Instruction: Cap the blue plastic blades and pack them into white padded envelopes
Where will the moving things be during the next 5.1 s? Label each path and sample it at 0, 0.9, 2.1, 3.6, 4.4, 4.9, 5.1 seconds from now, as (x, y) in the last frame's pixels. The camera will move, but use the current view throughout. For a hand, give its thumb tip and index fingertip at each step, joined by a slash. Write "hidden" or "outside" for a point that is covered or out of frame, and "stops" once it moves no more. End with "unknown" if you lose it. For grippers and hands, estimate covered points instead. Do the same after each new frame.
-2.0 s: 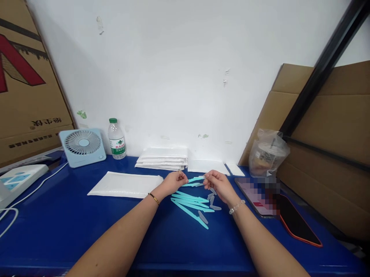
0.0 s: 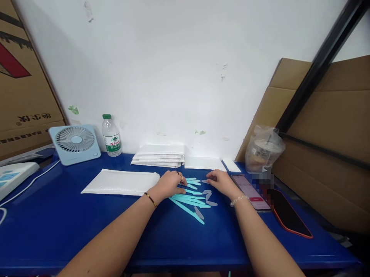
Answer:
translucent blade cap: (199, 213) (199, 213) (199, 213) (199, 213) (199, 213) (199, 213) (210, 209)
translucent blade cap: (212, 203) (212, 203) (212, 203) (218, 201) (209, 185) (203, 182) hidden
left hand: (186, 192)/(186, 187) (182, 176)/(183, 181) (186, 188)/(185, 191) (187, 201)/(187, 201) (183, 188)/(182, 189) (183, 185)/(183, 187) (185, 191)/(185, 186)
right hand: (208, 180)/(206, 178) (202, 179)/(200, 180) (202, 190)/(199, 192) (223, 206)/(221, 202) (211, 183)/(213, 183) (204, 185)/(206, 182) (212, 210)/(209, 203)

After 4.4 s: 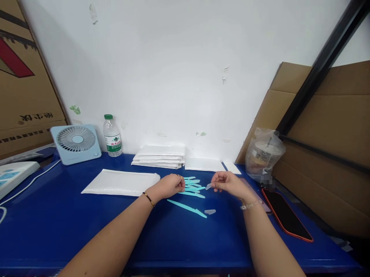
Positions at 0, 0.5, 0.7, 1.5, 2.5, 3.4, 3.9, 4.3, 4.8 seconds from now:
white padded envelope: (121, 182) (121, 182) (121, 182) (121, 182) (121, 182) (121, 182) (121, 182) (118, 183) (152, 169)
bunch of blue plastic blades: (191, 187) (191, 187) (191, 187) (191, 187) (189, 189) (192, 183) (190, 199) (197, 182) (211, 170)
blue plastic blade: (188, 208) (188, 208) (188, 208) (195, 201) hidden hidden hidden hidden hidden
translucent blade cap: (210, 212) (210, 212) (210, 211) (204, 203) hidden hidden hidden hidden hidden
left hand: (183, 189)/(183, 190) (184, 186)/(183, 188) (186, 193)/(186, 187) (191, 203)/(190, 201) (187, 194)/(187, 190) (188, 189)/(190, 180) (185, 202)/(189, 184) (144, 202)/(156, 172) (156, 163)/(167, 145)
right hand: (212, 185)/(213, 184) (205, 187)/(207, 184) (212, 212)/(209, 205) (205, 207)/(204, 203) (193, 194)/(191, 191) (193, 187)/(192, 172) (192, 199)/(190, 196) (199, 187)/(200, 190) (208, 178)/(206, 178)

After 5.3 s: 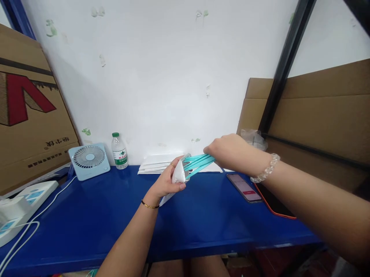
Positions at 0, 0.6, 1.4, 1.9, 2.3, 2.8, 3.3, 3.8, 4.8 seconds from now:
white padded envelope: (175, 180) (186, 177) (184, 192) (159, 151) (163, 154) stops
white padded envelope: (213, 168) (213, 168) (213, 168) (213, 168) (194, 166) (209, 174) (173, 175) (179, 158) (143, 189)
bunch of blue plastic blades: hidden hidden hidden hidden hidden hidden hidden (192, 185) (189, 194)
left hand: (187, 186)/(186, 157) (197, 187)/(188, 155) (183, 181)/(185, 177) (147, 167)/(158, 162) (152, 174)/(159, 172) (172, 177)/(173, 178) (154, 161)/(161, 160) (183, 151)/(180, 147) (129, 183)/(91, 195)
right hand: (219, 154)/(216, 158) (193, 159)/(200, 162) (191, 162)/(185, 155) (178, 145)/(179, 147) (201, 169)/(195, 161) (217, 171)/(212, 168) (196, 169)/(187, 173) (192, 172)/(189, 176) (195, 177)/(196, 185)

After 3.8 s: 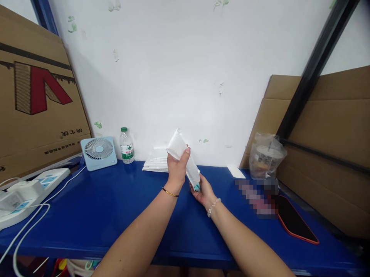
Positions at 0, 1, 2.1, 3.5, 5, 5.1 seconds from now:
white padded envelope: (184, 158) (146, 185) (141, 184) stops
bunch of blue plastic blades: (197, 187) (192, 196) (197, 201) stops
left hand: (188, 150)/(186, 146) (132, 178)/(96, 185) (185, 182)/(186, 187) (190, 192)/(188, 188) (195, 194)/(192, 194) (192, 192)/(190, 193)
right hand: (198, 174)/(194, 177) (200, 179)/(201, 187) (206, 174)/(209, 184) unknown

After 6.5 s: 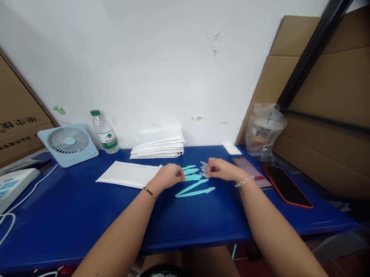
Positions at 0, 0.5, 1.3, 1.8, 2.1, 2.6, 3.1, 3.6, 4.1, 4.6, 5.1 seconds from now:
bunch of blue plastic blades: (192, 175) (192, 175) (192, 175) (192, 175) (192, 175) (192, 175) (190, 174) (188, 191) (184, 195) stops
translucent blade cap: hidden hidden hidden hidden hidden hidden hidden hidden (205, 172) (200, 168) (197, 171)
left hand: (185, 180)/(183, 181) (189, 184)/(187, 184) (189, 175)/(189, 180) (181, 163)/(182, 164) (181, 163)/(182, 163) (183, 164)/(184, 165) (185, 171)/(185, 174) (183, 178)/(184, 181) (186, 177)/(184, 174) (183, 172)/(181, 173) (186, 174)/(183, 171)
right hand: (206, 176)/(209, 176) (203, 182)/(205, 180) (203, 174)/(204, 175) (206, 155)/(205, 158) (203, 156)/(203, 160) (198, 158)/(198, 165) (198, 169)/(196, 161) (213, 174)/(207, 168) (207, 174)/(208, 174) (203, 167)/(203, 168) (201, 172)/(201, 170)

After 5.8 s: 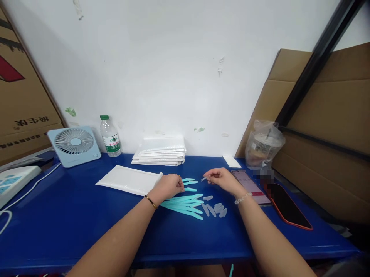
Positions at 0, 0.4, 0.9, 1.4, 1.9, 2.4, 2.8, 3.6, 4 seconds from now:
blue plastic blade: (188, 189) (188, 181) (190, 184) (191, 183) (191, 183) hidden hidden hidden hidden
blue plastic blade: hidden hidden hidden (190, 193) (190, 188) (191, 184) hidden hidden hidden
blue plastic blade: hidden hidden hidden hidden (184, 196) (184, 196) (192, 195) (189, 189) (190, 186)
translucent blade cap: (208, 198) (208, 198) (208, 198) (205, 187) (204, 185) (199, 182) hidden hidden hidden
translucent blade cap: hidden hidden hidden hidden hidden (211, 211) (211, 211) (202, 187) (202, 184)
left hand: (183, 190)/(182, 190) (185, 185)/(182, 185) (185, 186)/(183, 183) (188, 197)/(185, 195) (186, 190)/(184, 190) (188, 187)/(185, 185) (187, 196)/(185, 195) (182, 186)/(182, 187) (182, 186)/(181, 187)
right hand: (207, 178)/(205, 177) (204, 179)/(202, 175) (201, 189)/(200, 183) (209, 187)/(209, 188) (208, 185)/(207, 182) (202, 186)/(201, 183) (213, 212)/(212, 205) (207, 189)/(203, 189) (203, 185)/(201, 182)

